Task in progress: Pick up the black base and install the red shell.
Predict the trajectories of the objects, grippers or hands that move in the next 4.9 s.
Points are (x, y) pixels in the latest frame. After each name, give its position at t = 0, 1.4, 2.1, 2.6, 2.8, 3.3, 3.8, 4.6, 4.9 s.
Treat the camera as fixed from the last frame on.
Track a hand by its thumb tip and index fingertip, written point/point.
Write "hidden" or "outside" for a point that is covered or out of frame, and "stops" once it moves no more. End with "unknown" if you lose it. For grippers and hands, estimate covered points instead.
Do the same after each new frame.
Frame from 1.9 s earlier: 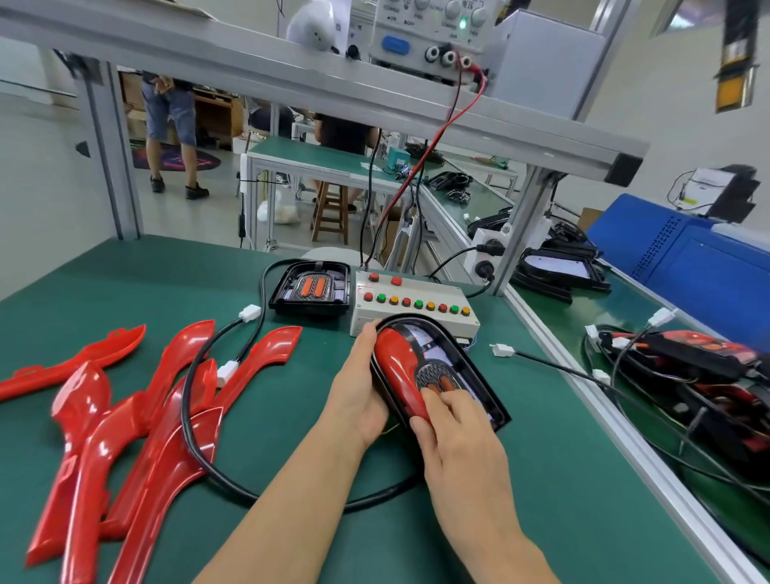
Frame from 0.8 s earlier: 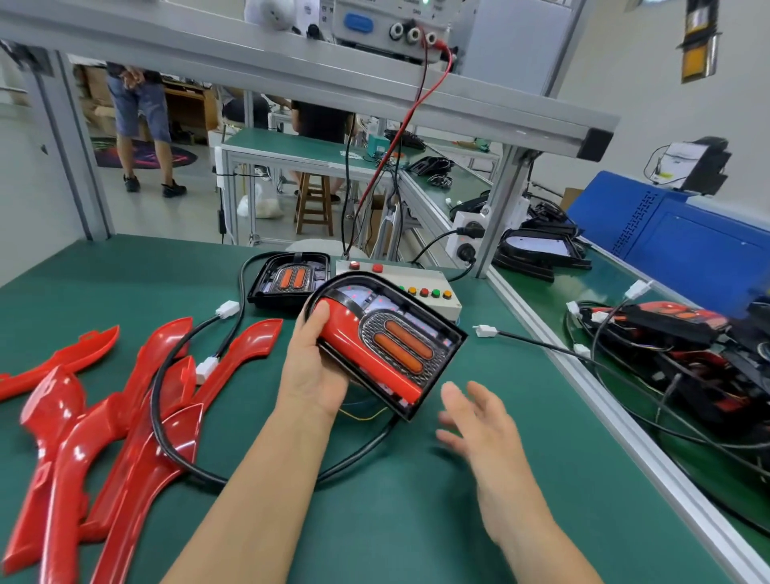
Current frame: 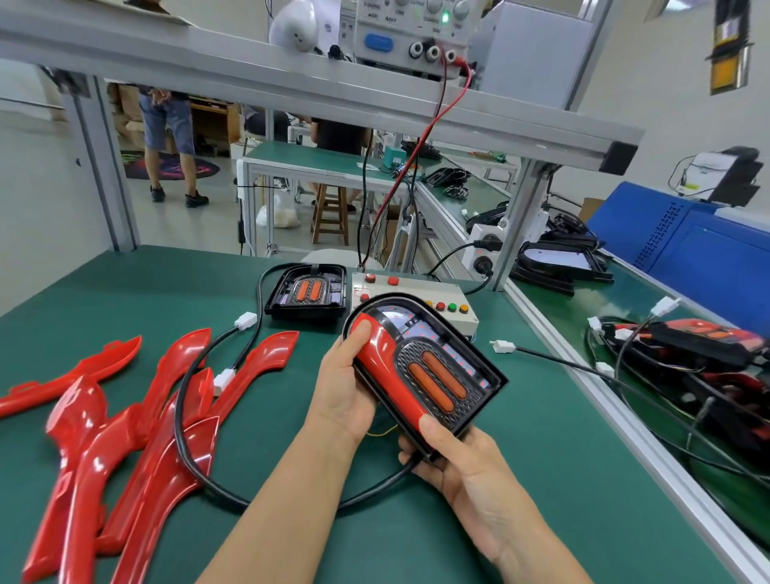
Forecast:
black tail light base with orange strips: (423, 371) (402, 379) (404, 373) (405, 372) (404, 372) (408, 378) (408, 378) (399, 378) (398, 377)
curved red shell: (255, 366) (255, 366) (233, 394) (256, 372) (326, 297) (359, 330) (425, 327) (428, 338) (426, 341)
left hand: (376, 324)/(386, 324) (386, 338)/(376, 314) (294, 345)/(299, 329) (297, 353)/(303, 338) (330, 307)/(344, 281) (326, 299)/(319, 280) (341, 335)/(340, 323) (369, 365)/(360, 343) (369, 310)/(372, 321)
right hand: (419, 426)/(406, 407) (389, 389)/(418, 338) (353, 390)/(365, 351) (355, 384)/(366, 351) (363, 371)/(371, 332) (361, 359)/(372, 309) (444, 353)/(431, 328) (454, 371)/(447, 337) (448, 372)/(440, 337)

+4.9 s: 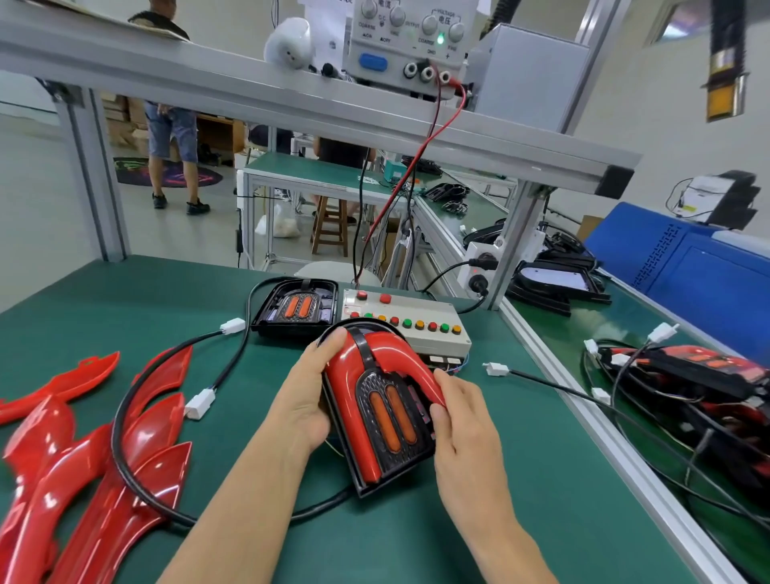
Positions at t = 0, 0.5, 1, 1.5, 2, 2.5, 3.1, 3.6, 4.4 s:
black tail light base with orange strips: (381, 405) (389, 416) (389, 426) (394, 430) (394, 430) (391, 429) (394, 432) (394, 431) (474, 383)
curved red shell: (413, 367) (423, 375) (416, 378) (422, 385) (419, 384) (421, 384) (423, 390) (424, 392) (514, 372)
left hand: (355, 332)/(359, 342) (341, 339)/(355, 342) (367, 347)/(364, 346) (374, 346)/(374, 348) (372, 341)/(371, 345) (370, 345)/(369, 342) (373, 344)/(371, 345) (372, 343)/(367, 344) (444, 370)/(450, 363)
right hand: (435, 400)/(429, 362) (424, 397)/(421, 369) (417, 413)/(420, 383) (430, 416)/(430, 388) (426, 425)/(426, 392) (417, 423)/(430, 383) (427, 418)/(409, 408) (424, 416)/(410, 406) (511, 383)/(466, 372)

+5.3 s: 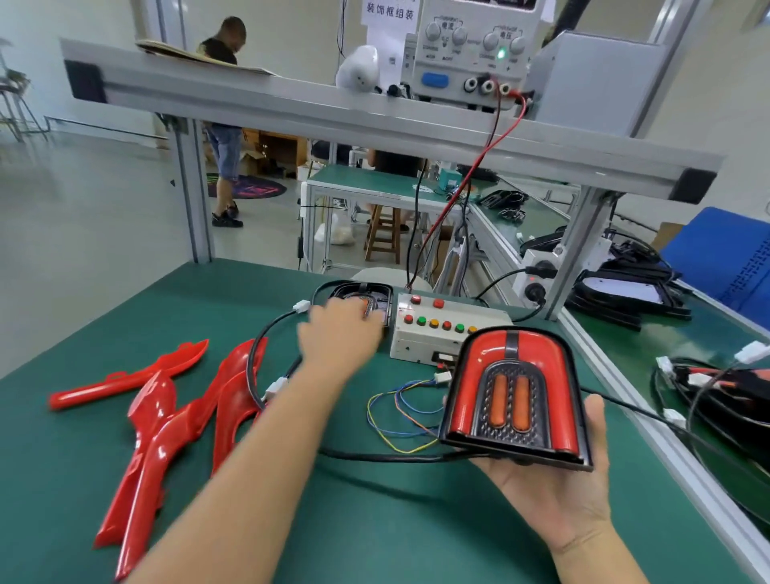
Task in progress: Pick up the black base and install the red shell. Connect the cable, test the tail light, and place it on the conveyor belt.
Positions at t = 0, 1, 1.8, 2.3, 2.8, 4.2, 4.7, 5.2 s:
black tail light base with orange strips: (515, 395) (519, 392) (631, 348) (694, 323) (663, 345) (630, 432) stops
curved red shell: (557, 383) (560, 384) (680, 347) (749, 327) (719, 349) (650, 426) stops
black cable with white plug: (259, 403) (274, 380) (435, 317) (433, 339) (435, 346) (433, 453) (413, 444) (418, 446)
left hand: (374, 306)/(362, 315) (250, 299)/(262, 296) (430, 348)/(398, 321) (420, 359)/(427, 336) (425, 360)/(432, 340) (428, 358)/(440, 341) (422, 337)/(428, 336) (432, 393)/(429, 381)

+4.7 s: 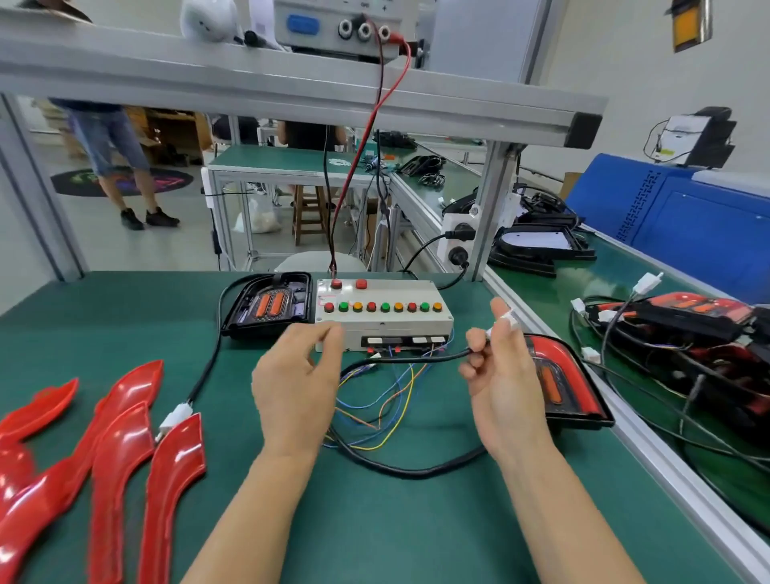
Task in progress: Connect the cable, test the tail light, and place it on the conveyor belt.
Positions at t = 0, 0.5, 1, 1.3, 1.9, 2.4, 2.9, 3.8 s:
black cable with white plug: (343, 448) (357, 452) (380, 450) (375, 450) (372, 458) (362, 458) (361, 459) (358, 441)
white connector with colored wires: (374, 358) (376, 359) (308, 276) (385, 337) (406, 352) (399, 354) (392, 372) (387, 375)
left hand: (337, 329)/(344, 326) (365, 381)/(361, 369) (311, 303)/(319, 285) (364, 350)/(380, 333) (390, 356)/(405, 341) (379, 355)/(397, 344) (376, 365)/(391, 365) (335, 343)/(340, 313)
right hand: (503, 314)/(493, 293) (511, 315)/(488, 294) (534, 317)/(523, 314) (498, 322)/(488, 306) (419, 357)/(414, 333) (413, 365)/(405, 335) (391, 383)/(388, 348) (395, 383)/(390, 364)

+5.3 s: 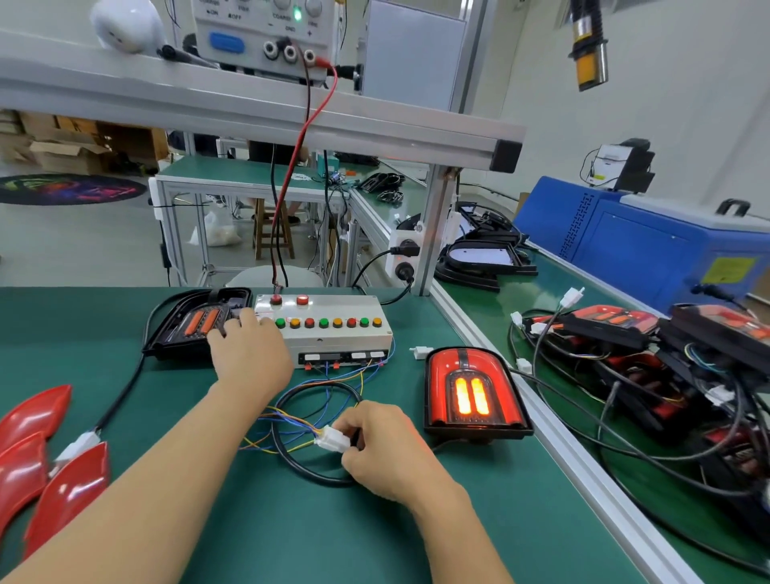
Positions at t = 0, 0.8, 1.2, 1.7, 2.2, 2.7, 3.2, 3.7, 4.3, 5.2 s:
black tail light base with orange strips: (474, 393) (470, 393) (454, 370) (440, 368) (448, 367) (447, 366) (445, 367) (444, 367) (445, 363) (444, 360)
curved red shell: (500, 382) (496, 375) (486, 358) (470, 354) (479, 353) stops
black cable with white plug: (284, 455) (359, 453) stops
left hand: (272, 347)/(260, 324) (326, 365)/(323, 312) (319, 382)/(321, 326) (329, 388)/(325, 324) (358, 365)/(359, 306) (373, 363)/(347, 307) (390, 368)/(362, 310) (387, 366)/(364, 314) (380, 368)/(364, 314) (372, 365)/(364, 313)
right hand: (358, 446)/(329, 439) (497, 386)/(513, 400) (469, 379)/(460, 377) (457, 375)/(448, 371) (466, 372)/(457, 367) (466, 373)/(458, 368) (465, 372)/(457, 368) (464, 374)/(455, 370) (503, 367)/(464, 368) (505, 366)/(466, 366)

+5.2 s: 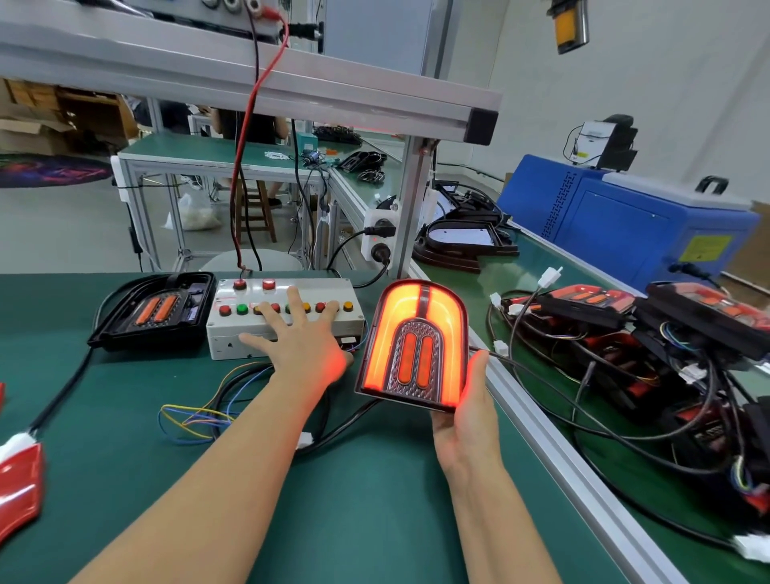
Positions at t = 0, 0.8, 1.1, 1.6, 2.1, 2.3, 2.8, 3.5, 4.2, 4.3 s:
black tail light base with orange strips: (416, 344) (416, 346) (416, 348) (416, 353) (419, 353) (422, 356) (421, 377) (417, 389) (404, 396) (404, 396)
curved red shell: (452, 332) (451, 334) (452, 336) (453, 339) (455, 339) (457, 342) (452, 363) (448, 374) stops
left hand: (343, 351)/(334, 297) (337, 351)/(335, 293) (335, 346)/(336, 293) (332, 344)/(334, 295) (328, 341)/(333, 294) (328, 342)/(334, 295) (326, 339)/(334, 295) (327, 338)/(335, 293) (325, 336)/(334, 295) (327, 331)/(333, 298)
right hand: (478, 349)/(437, 351) (478, 350)/(437, 356) (480, 351)/(439, 356) (479, 353)/(437, 356) (482, 353)/(440, 354) (483, 354)/(442, 356) (461, 364)/(436, 373) (462, 380)/(444, 378) (392, 342)/(375, 321) (332, 375)/(307, 362)

